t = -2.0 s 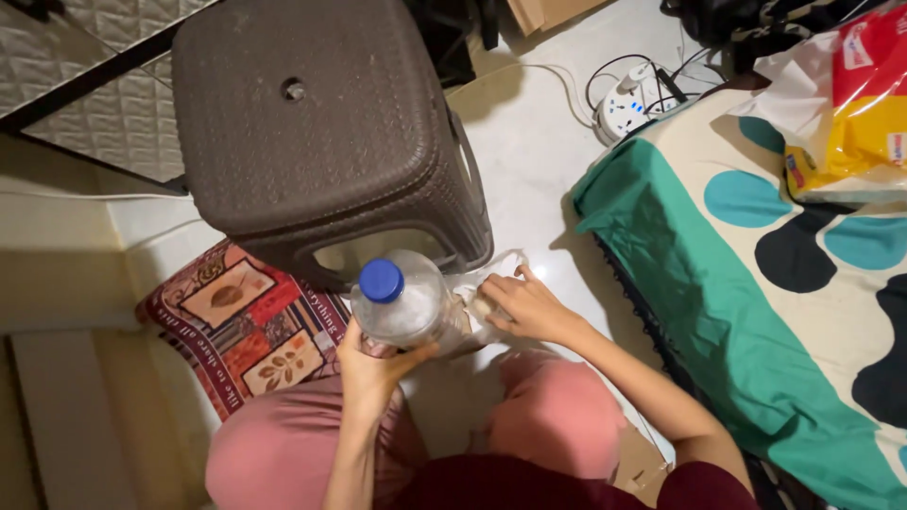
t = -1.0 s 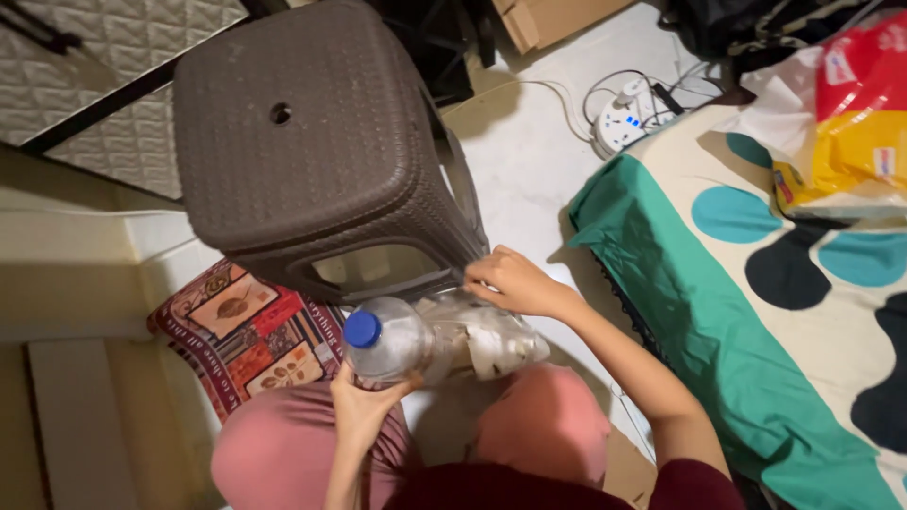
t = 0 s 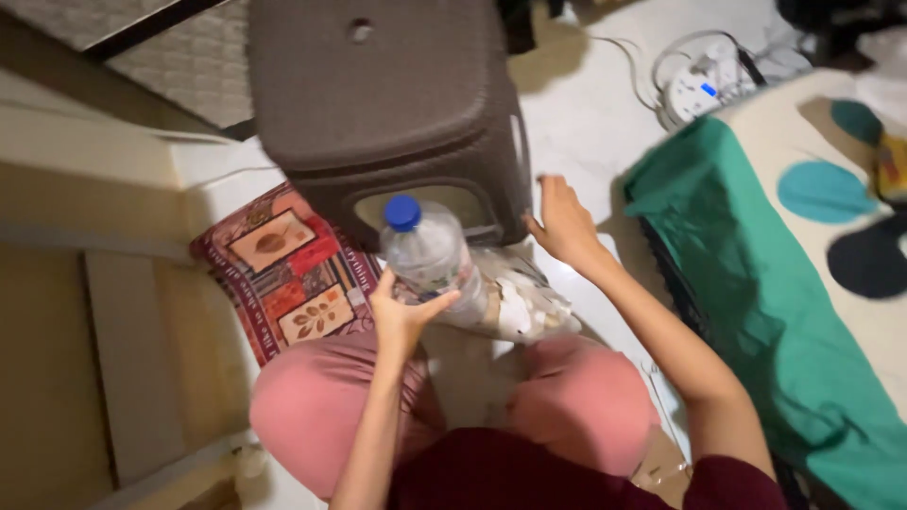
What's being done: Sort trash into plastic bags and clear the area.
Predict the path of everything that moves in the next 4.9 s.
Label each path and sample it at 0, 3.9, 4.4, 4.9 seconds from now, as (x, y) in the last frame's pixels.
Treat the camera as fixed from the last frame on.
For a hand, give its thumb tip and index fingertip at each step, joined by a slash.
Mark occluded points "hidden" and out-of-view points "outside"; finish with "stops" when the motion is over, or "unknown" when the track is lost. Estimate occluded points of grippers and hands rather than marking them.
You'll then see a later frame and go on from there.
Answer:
clear plastic water bottle with blue cap: (431, 264) hidden (532, 205) (496, 213)
crumpled white tissue: hidden (455, 100) (619, 176) (555, 220)
right hand: (522, 223)/(536, 195) (454, 109)/(449, 102) (618, 193)/(624, 182) (564, 221)/(570, 207)

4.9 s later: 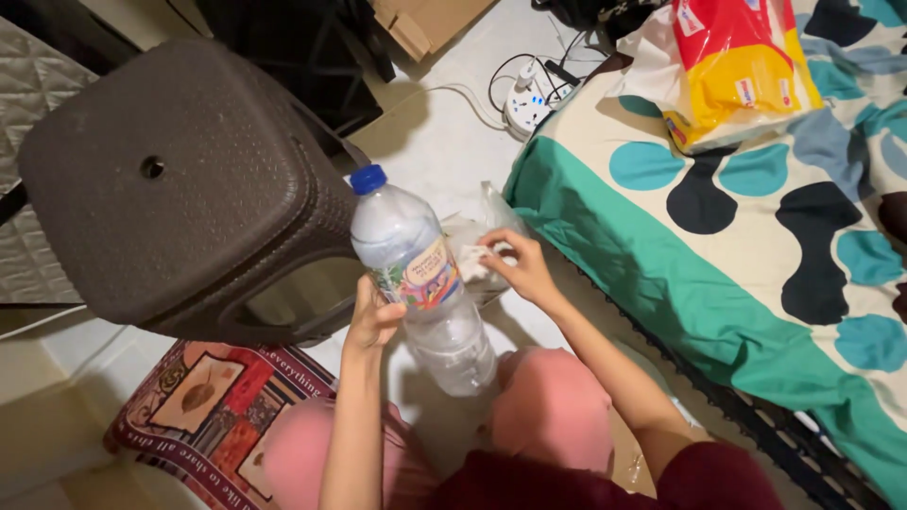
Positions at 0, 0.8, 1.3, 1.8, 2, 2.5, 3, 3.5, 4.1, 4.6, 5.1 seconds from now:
clear plastic water bottle with blue cap: (421, 280) (413, 297) (399, 282) (422, 258) (442, 265) (468, 260) (519, 284) (566, 277) (625, 287) (654, 326) (634, 309)
clear plastic bag of paper trash: (475, 252) (492, 260) (500, 261) (616, 311) (644, 342) (628, 351) (628, 351) (612, 330) (676, 366) (641, 393) (618, 396)
light blue face mask: hidden hidden (646, 369) (646, 369) (646, 369) (634, 369) (568, 307) (576, 343) (592, 411) stops
left hand: (400, 305)/(396, 253) (385, 316)/(401, 268) (368, 304)/(394, 259) (385, 269)/(423, 243) (402, 276)/(437, 258) (434, 254)/(478, 230) (485, 275)/(534, 258) (550, 251)/(580, 242) (629, 248)/(658, 260) (675, 290)/(695, 329) (649, 277)/(668, 303)
right hand: (483, 259)/(482, 245) (441, 276)/(440, 263) (490, 233)/(515, 202) (591, 305)/(594, 309) (637, 344)/(622, 343) (632, 373)/(634, 363) (571, 337)/(570, 325) (584, 370)/(587, 371) (633, 390)/(640, 392) (632, 428)/(638, 428) outside

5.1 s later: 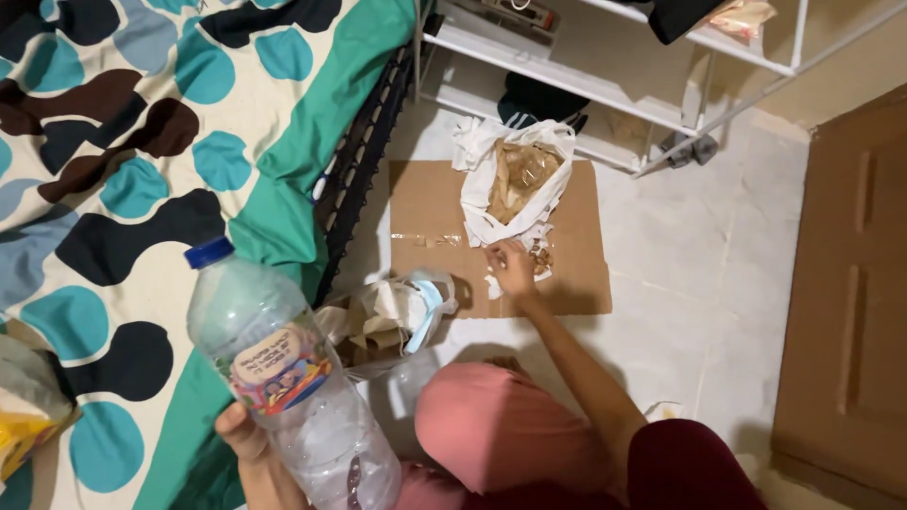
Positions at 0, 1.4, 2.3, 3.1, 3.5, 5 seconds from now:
clear plastic water bottle with blue cap: (288, 380) (319, 356) (320, 372) (313, 379) (308, 362) (429, 184)
white plastic bag: (519, 181) (505, 185) (438, 209) (471, 212) (443, 268) (443, 268)
left hand: (238, 405)/(270, 339) (259, 396)/(282, 339) (258, 401)/(285, 336) (257, 399)/(287, 333) (275, 388)/(277, 334) (364, 241)/(323, 219)
right hand: (485, 253)/(486, 249) (445, 212)/(454, 205) (484, 189)/(497, 180) (530, 167)/(526, 166) (531, 176)/(537, 145) (437, 225)/(444, 122)

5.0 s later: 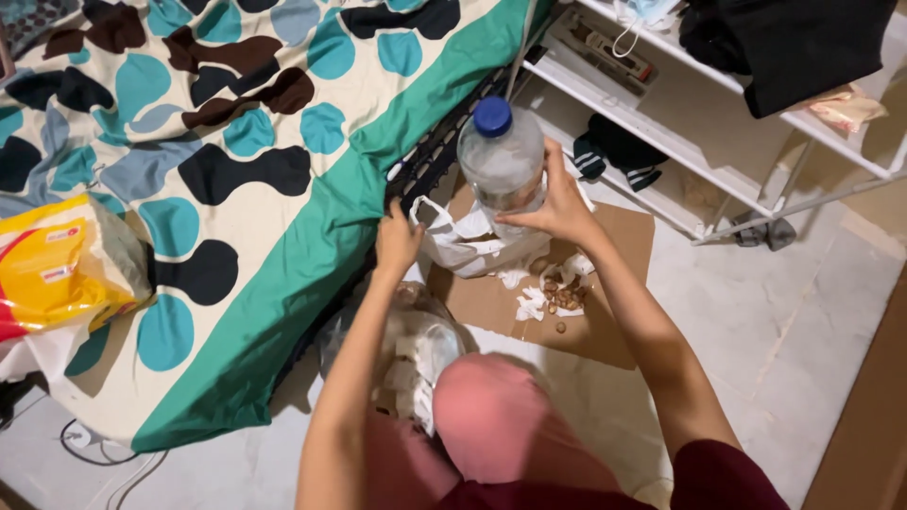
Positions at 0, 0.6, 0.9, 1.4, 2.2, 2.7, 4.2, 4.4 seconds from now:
clear plastic water bottle with blue cap: (505, 167) (487, 216) (489, 203) (515, 211) stops
white plastic bag: (475, 238) (478, 236) (539, 194) (545, 171) (544, 186) (558, 180) (565, 148) (571, 143)
small crumpled white tissue: (531, 305) (531, 305) (531, 305) (531, 305) (551, 266) (566, 238) hidden hidden
crumpled white tissue: (513, 276) (513, 276) (513, 276) (513, 276) (492, 281) (552, 211) (477, 197) (477, 197)
left hand: (423, 226)/(394, 196) (421, 198)/(421, 198) (421, 183)/(423, 183) (392, 190)/(390, 181) (337, 199)/(352, 195) (349, 200)/(362, 189) (353, 211)/(366, 199) (359, 211)/(371, 198)
right hand: (496, 222)/(529, 131) (519, 256)/(497, 191) (509, 220)/(496, 181) (525, 301)/(520, 308) (508, 288)/(501, 279) (550, 235)/(564, 220) (542, 196)/(541, 157) (551, 194)/(543, 177)

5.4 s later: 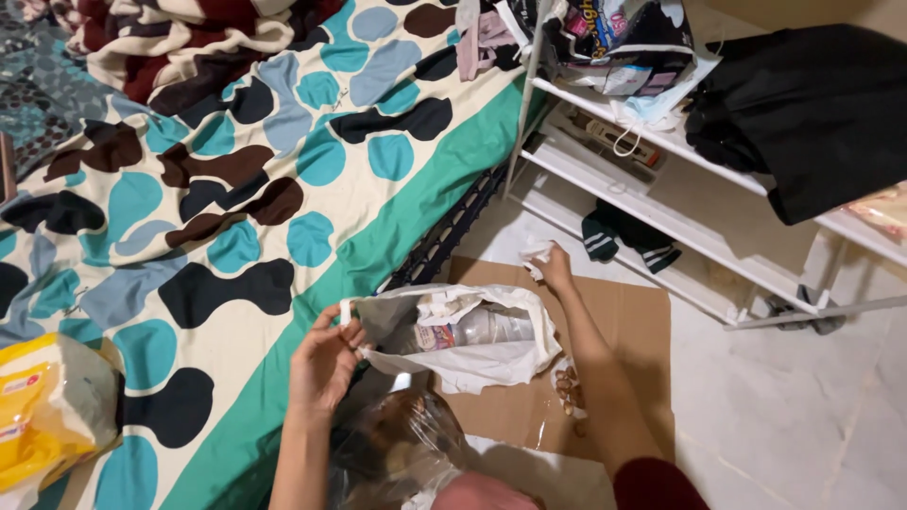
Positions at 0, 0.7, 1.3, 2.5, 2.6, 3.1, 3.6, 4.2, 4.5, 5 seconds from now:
white plastic bag: (456, 340) (461, 344) (448, 357) (451, 347) (455, 351) (467, 344) (446, 349) (448, 343) (450, 339) (446, 355)
large crumpled white tissue: (536, 258) (404, 332) (423, 348) (429, 345) (429, 345) hidden hidden hidden hidden hidden
white face mask: hidden hidden hidden (765, 32) (824, 37) (405, 314) (491, 312) stops
light blue face mask: (663, 99) (663, 99) (663, 99) (663, 99) (663, 99) (663, 99) (663, 99) (674, 75) (671, 78) (414, 335)
left hand: (331, 330)/(347, 308) (356, 341)/(365, 312) (345, 340)/(356, 314) (345, 344)/(355, 319) (349, 342)/(361, 316) (361, 343)/(375, 315) (351, 342)/(363, 316) (345, 338)/(360, 312) stops
right hand: (530, 262)/(533, 251) (421, 343)/(413, 330) (427, 358)/(414, 320) outside outside (417, 350)/(407, 344) (459, 308)/(443, 292) (633, 119)/(633, 96) (638, 125)/(646, 111) (508, 335)/(498, 324)

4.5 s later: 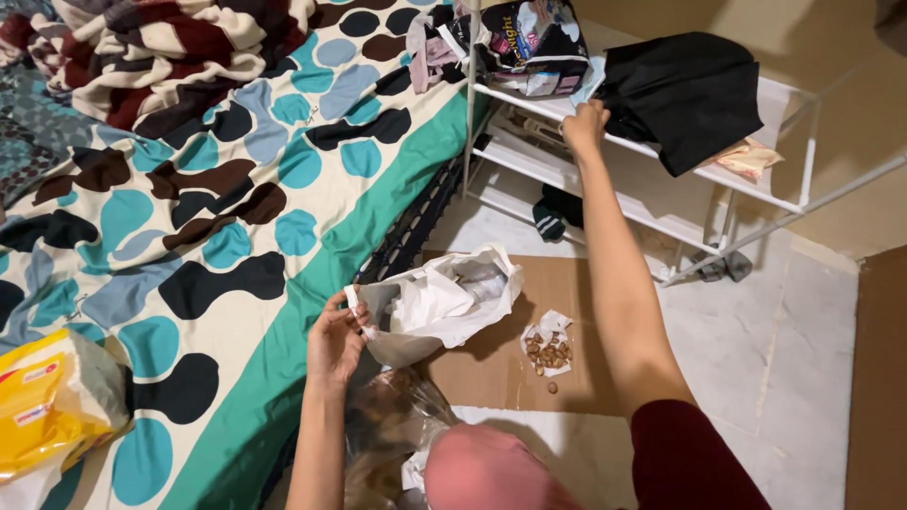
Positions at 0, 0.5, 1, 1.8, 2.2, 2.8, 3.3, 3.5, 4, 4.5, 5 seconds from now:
clear plastic bag of paper trash: (394, 432) (394, 432) (394, 432) (394, 432) (394, 432) (394, 432) (394, 432) (394, 432) (394, 432) (394, 432) (392, 459)
white plastic bag: (432, 306) (431, 320) (439, 306) (433, 310) (443, 310) (445, 300) (442, 307) (428, 316) (441, 323) (428, 344) (412, 354)
light blue face mask: (588, 81) (403, 292) (386, 315) (419, 313) (419, 313) (419, 313) (419, 313) (419, 313) (419, 313) hidden hidden
left hand: (344, 311)/(354, 289) (339, 311)/(350, 291) (344, 312)/(355, 290) (337, 322)/(350, 299) (343, 340)/(353, 314) (346, 328)/(353, 305) (348, 327)/(354, 304) (345, 330)/(352, 305) (374, 327)/(377, 301) (389, 377)/(386, 362) outside
right hand: (568, 120)/(573, 109) (481, 283)/(472, 276) (398, 314)/(404, 305) (589, 80)/(587, 77) (605, 65)/(599, 45) (622, 42)/(623, 33) (425, 325)/(419, 317) (471, 277)/(460, 269) (480, 291)/(481, 265) (394, 355)/(381, 322) (400, 334)/(395, 323)

